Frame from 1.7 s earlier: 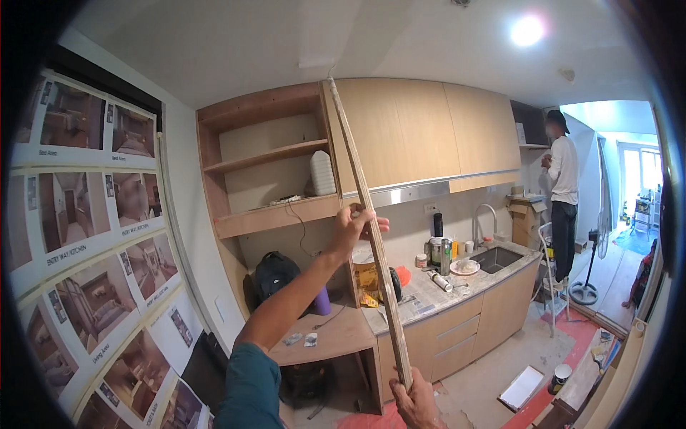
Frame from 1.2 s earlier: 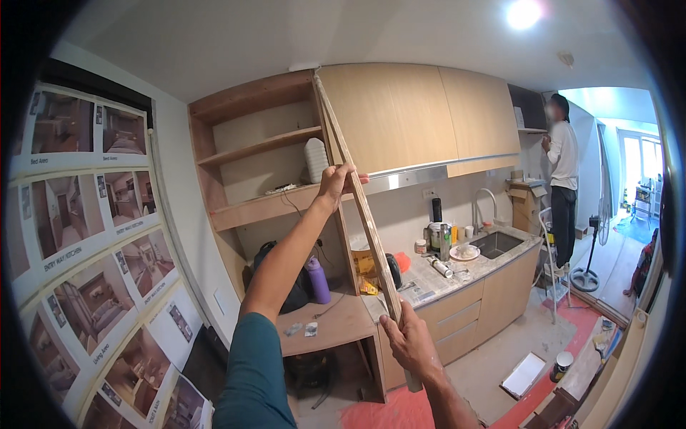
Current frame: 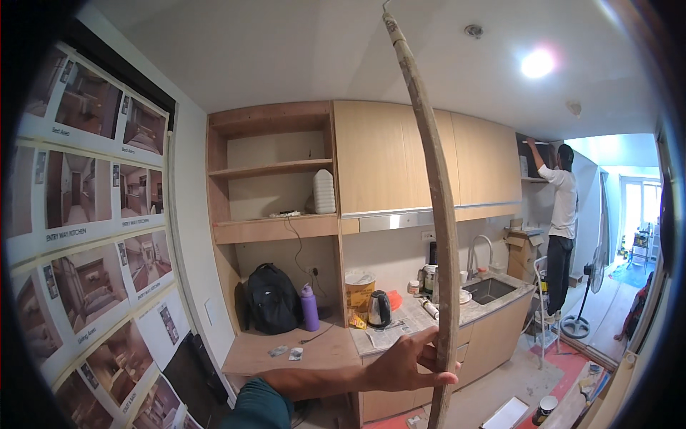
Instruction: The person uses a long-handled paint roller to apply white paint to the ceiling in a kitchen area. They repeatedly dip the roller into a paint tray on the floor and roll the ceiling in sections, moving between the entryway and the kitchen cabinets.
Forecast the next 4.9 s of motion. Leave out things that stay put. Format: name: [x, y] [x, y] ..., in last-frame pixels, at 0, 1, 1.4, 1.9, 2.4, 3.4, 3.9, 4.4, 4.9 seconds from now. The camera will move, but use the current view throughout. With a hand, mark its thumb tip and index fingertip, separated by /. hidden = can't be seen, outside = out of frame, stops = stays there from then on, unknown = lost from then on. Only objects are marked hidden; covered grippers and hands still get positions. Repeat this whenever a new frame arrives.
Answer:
paint roller on long wooden pole: [444, 214] [422, 225] [402, 230] [391, 227] [390, 231] [456, 219] [499, 212] [457, 221] [411, 227]
left hand: [453, 377]/[452, 340] [443, 298]/[436, 288] [409, 239]/[406, 238] [390, 204]/[390, 209] [389, 209]/[389, 213] [471, 321]/[468, 290] [504, 366]/[500, 327] [475, 325]/[469, 306] [421, 242]/[417, 242]
right hand: outside outside [419, 401]/[423, 393] [410, 348]/[414, 343] [411, 347]/[412, 341] outside outside outside [427, 403]/[426, 395]

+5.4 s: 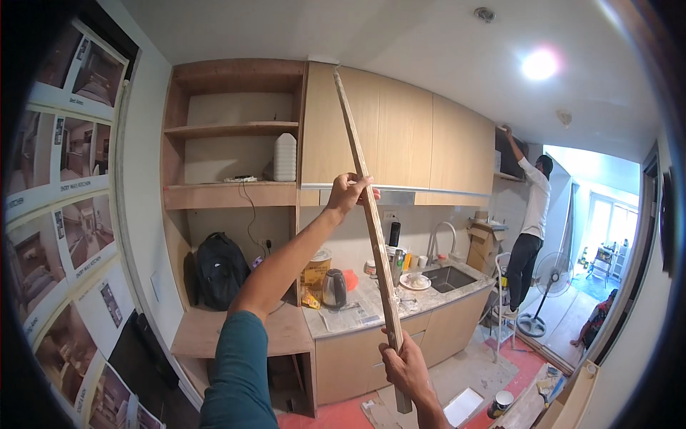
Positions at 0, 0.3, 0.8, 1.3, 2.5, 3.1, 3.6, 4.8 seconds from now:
paint roller on long wooden pole: [369, 202] [374, 206] [428, 215] [480, 204] [481, 207] [528, 308] [456, 392] [426, 425]
left hand: [371, 177]/[368, 183] [378, 187]/[374, 190] [444, 276]/[441, 268] [481, 363]/[479, 332] [447, 416]/[448, 387] [446, 424]/[451, 415] [434, 426]/[435, 423] [335, 402]/[333, 398]
right hand: [385, 348]/[386, 341] [390, 363]/[392, 349] outside outside outside outside outside outside

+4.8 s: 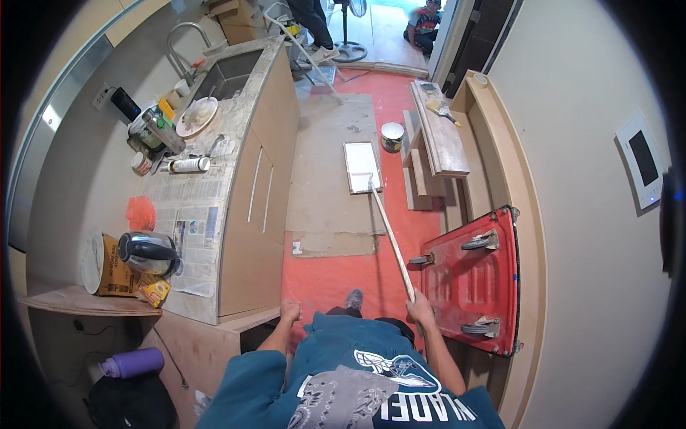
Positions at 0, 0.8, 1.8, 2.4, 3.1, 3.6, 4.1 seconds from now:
paint roller on long wooden pole: [390, 234] [384, 205] [388, 238] [387, 236] [383, 203] [391, 236] [390, 228]
left hand: [298, 301]/[290, 299] [298, 292]/[291, 291] [303, 289]/[296, 288] [299, 299]/[293, 298] [294, 287]/[289, 285] [294, 301]/[291, 300] [308, 279]/[303, 275]
right hand: [407, 300]/[411, 290] [400, 270]/[405, 259] [409, 312]/[417, 297] [408, 313]/[413, 298] [397, 259]/[402, 247] [408, 312]/[416, 296] [405, 301]/[413, 285]

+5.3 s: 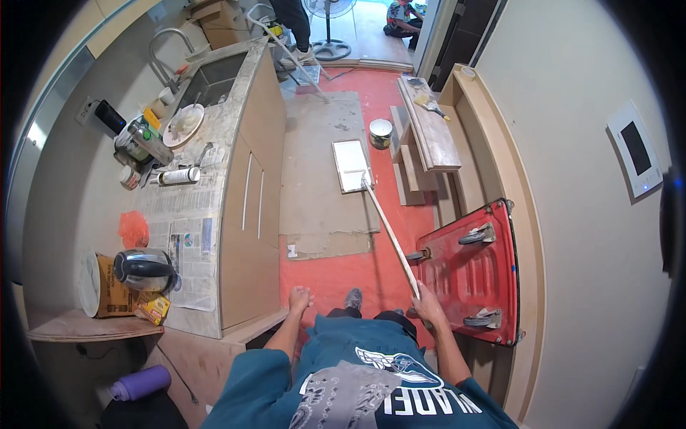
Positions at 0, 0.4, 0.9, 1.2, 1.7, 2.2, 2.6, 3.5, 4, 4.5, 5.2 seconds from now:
paint roller on long wooden pole: [388, 227] [392, 242] [394, 240] [391, 225] [393, 228] [414, 256] [441, 257] [365, 141] [395, 91] hidden hidden
left hand: [308, 290]/[302, 287] [308, 300]/[303, 299] [311, 293]/[305, 291] [314, 295]/[308, 293] [335, 287]/[330, 285] [381, 281]/[377, 279] [429, 259]/[429, 264] [475, 279]/[475, 260] [554, 293]/[518, 245] [658, 217]/[647, 164] unknown
right hand: [415, 299]/[420, 283] [426, 324]/[429, 306] [426, 319]/[429, 300] [419, 296]/[423, 278] [419, 298]/[424, 281] [439, 337]/[442, 318] [485, 379]/[494, 362] [460, 347]/[457, 342] [490, 302]/[488, 293] [517, 259]/[512, 250] [541, 231]/[532, 226]

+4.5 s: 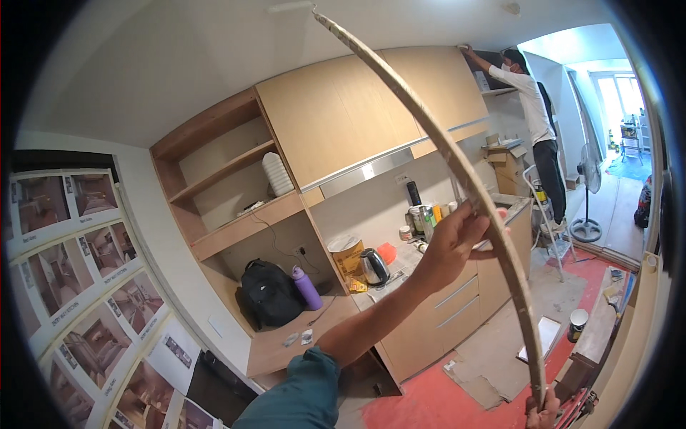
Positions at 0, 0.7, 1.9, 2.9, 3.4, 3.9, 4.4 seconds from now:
paint roller on long wooden pole: [463, 169] [428, 163] [450, 156] [526, 120] [459, 151] [402, 159] [376, 157]
left hand: [484, 217]/[494, 202] [411, 146]/[421, 146] [468, 180]/[468, 170] [566, 252]/[567, 217] [482, 194]/[484, 185] [396, 145]/[403, 151] [368, 137]/[373, 143]
right hand: [531, 400]/[536, 395] [518, 315]/[515, 309] [536, 345]/[537, 345] [551, 385]/[552, 380] [541, 373]/[541, 368] [494, 308]/[496, 309] [468, 277]/[467, 272]

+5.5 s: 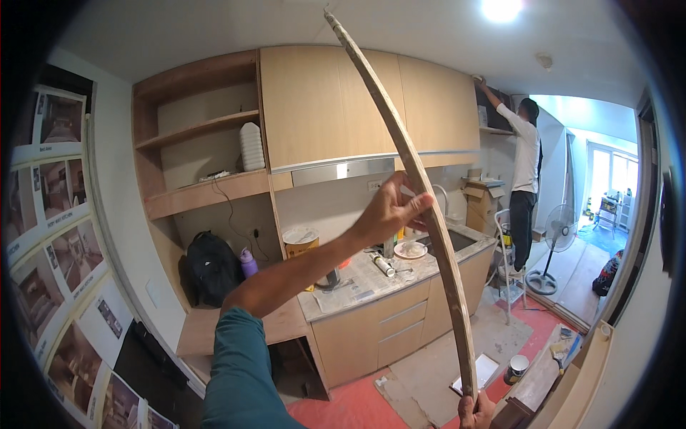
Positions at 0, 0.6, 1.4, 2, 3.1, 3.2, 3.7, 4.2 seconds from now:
paint roller on long wooden pole: [418, 180] [490, 174] [482, 168] [405, 178] [392, 178] [400, 170] [408, 167] [409, 169]
left hand: [429, 197]/[421, 191] [522, 308]/[517, 258] [513, 299]/[507, 260] [418, 200]/[409, 193] [386, 150]/[385, 155] [393, 144]/[393, 149] [400, 140]/[400, 145] [402, 144]/[399, 146]
right hand: [467, 398]/[465, 400] outside outside [447, 409]/[449, 412] [436, 346]/[442, 322] [447, 339]/[454, 316] [458, 315]/[461, 295] [459, 319]/[462, 304]

